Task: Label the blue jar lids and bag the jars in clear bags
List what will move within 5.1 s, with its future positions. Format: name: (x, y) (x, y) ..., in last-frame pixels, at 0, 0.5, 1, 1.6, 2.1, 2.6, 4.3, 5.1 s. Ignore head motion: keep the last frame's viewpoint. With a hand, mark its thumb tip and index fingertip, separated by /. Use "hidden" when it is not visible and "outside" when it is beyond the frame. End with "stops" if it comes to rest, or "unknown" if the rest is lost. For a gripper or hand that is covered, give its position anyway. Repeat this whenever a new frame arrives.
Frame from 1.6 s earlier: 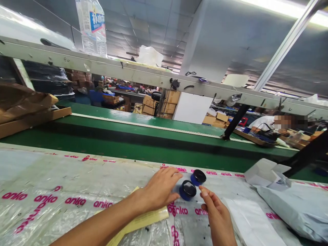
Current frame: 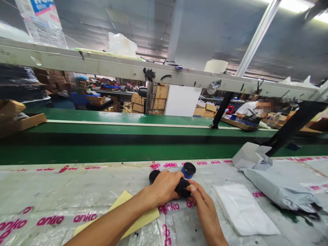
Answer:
yellow label sheet: (117, 207) (117, 207) (117, 207) (117, 207) (117, 207) (117, 207) (117, 207) (97, 241)
left hand: (179, 195)/(183, 180) (180, 193)/(184, 181) (180, 193)/(185, 180) (179, 192)/(184, 180) (179, 192)/(184, 181) (179, 192)/(184, 181) (112, 202)/(116, 192) (120, 198)/(121, 203)
right hand: (192, 185)/(187, 181) (191, 184)/(184, 183) (192, 184)/(185, 183) (189, 186)/(185, 189) (189, 186)/(186, 190) (189, 185)/(187, 187) (139, 207)/(143, 194) (128, 198)/(129, 202)

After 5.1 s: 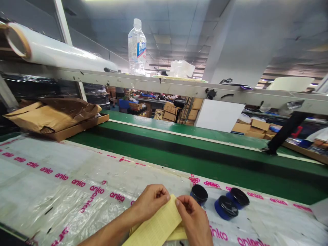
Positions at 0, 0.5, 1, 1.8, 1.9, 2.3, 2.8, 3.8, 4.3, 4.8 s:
yellow label sheet: (158, 226) (163, 227) (172, 220) stops
blue jar with dark lid: (199, 195) (199, 195) (199, 195) (195, 193) (194, 194) (192, 191) (194, 191) stops
left hand: (170, 197)/(169, 201) (176, 198)/(173, 206) (176, 200)/(177, 186) (192, 201)/(198, 184) (194, 201)/(197, 183) (189, 197)/(196, 179) (189, 198)/(197, 179) (186, 197)/(197, 180) (189, 197)/(197, 180) (192, 199)/(198, 182)
right hand: (177, 199)/(175, 204) (178, 203)/(177, 207) (209, 205)/(205, 206) (207, 200)/(203, 204) (204, 198)/(201, 203) (200, 190)/(196, 196) (200, 190)/(197, 196) (201, 192)/(195, 194) (203, 196)/(200, 190) (204, 190)/(199, 192)

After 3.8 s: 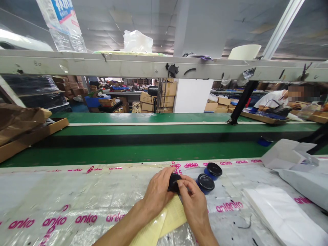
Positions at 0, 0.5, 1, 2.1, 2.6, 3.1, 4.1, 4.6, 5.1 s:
clear plastic bag: hidden hidden hidden hidden hidden (272, 200) (195, 188) (183, 175) (175, 164)
left hand: (168, 190)/(176, 170) (172, 189)/(176, 170) (174, 189)/(177, 171) (159, 191)/(158, 179) (157, 194)/(161, 185) (158, 194)/(161, 187) (218, 222)/(201, 204) (182, 198)/(173, 187) (165, 167)/(169, 163)
right hand: (180, 181)/(176, 184) (183, 185)/(180, 179) (183, 178)/(180, 180) (216, 190)/(210, 183) unknown

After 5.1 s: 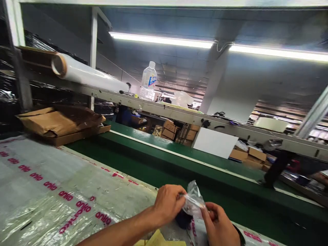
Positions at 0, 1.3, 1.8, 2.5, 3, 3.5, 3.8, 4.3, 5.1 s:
blue jar with dark lid: (183, 218) (183, 218) (183, 218) (190, 209) (183, 214) (181, 214) (175, 209) (175, 210) (176, 213)
clear plastic bag: (194, 200) (189, 210) (186, 214) (190, 209) (186, 212) (187, 210) (178, 203) (178, 206) (178, 212)
left hand: (184, 198)/(188, 197) (175, 213)/(179, 213) (175, 218)/(173, 220) (180, 199)/(181, 202) (179, 191)/(179, 193) (185, 207)/(184, 209) (179, 199)/(178, 202) (197, 218)/(198, 217) outside
right hand: (205, 205)/(206, 208) (198, 227)/(195, 225) unknown

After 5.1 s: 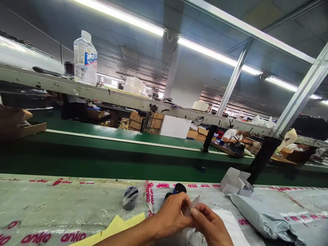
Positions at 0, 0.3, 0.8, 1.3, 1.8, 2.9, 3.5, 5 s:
blue jar with dark lid: (168, 197) (168, 197) (168, 197) (168, 197) (168, 197) (168, 197) (168, 197) (173, 204)
clear plastic bag: (194, 212) (182, 210) (172, 199) (176, 199) (169, 199) (170, 192) (171, 197) (173, 199)
left hand: (197, 224)/(191, 210) (179, 203)/(174, 202) (163, 190)/(162, 189) (178, 216)/(169, 204) (163, 198)/(160, 199) (160, 201)/(162, 200) (159, 208)/(161, 206) (161, 191)/(160, 194)
right hand: (193, 207)/(192, 210) (189, 201)/(189, 208) (187, 197)/(184, 198) (177, 199)/(178, 204) (180, 197)/(186, 207) (181, 203)/(177, 201) (181, 211)/(177, 206) (186, 190)/(184, 196)

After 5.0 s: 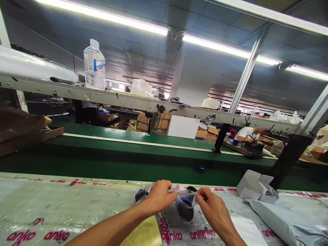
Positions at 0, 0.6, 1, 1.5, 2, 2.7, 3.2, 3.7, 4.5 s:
blue jar with dark lid: (186, 208) (172, 206) (169, 205) stops
clear plastic bag: (185, 204) (172, 204) (168, 203) (170, 206) stops
clear plastic bag: hidden (164, 186) (162, 186) (158, 199) (165, 207) (166, 208) (177, 208) (181, 201) (195, 185)
left hand: (172, 194)/(172, 197) (163, 190)/(162, 196) (163, 189)/(160, 197) (159, 170)/(172, 184) (167, 183)/(174, 196) (168, 194)/(165, 187) (181, 231)/(174, 209) (172, 196)/(170, 196) (192, 187)/(190, 184)
right hand: (199, 194)/(197, 200) (181, 192)/(179, 193) (175, 195)/(171, 199) (178, 194)/(176, 194) (168, 194)/(167, 196) (182, 194)/(171, 198) (171, 204)/(170, 209) (193, 202)/(198, 215) (202, 190)/(197, 191)

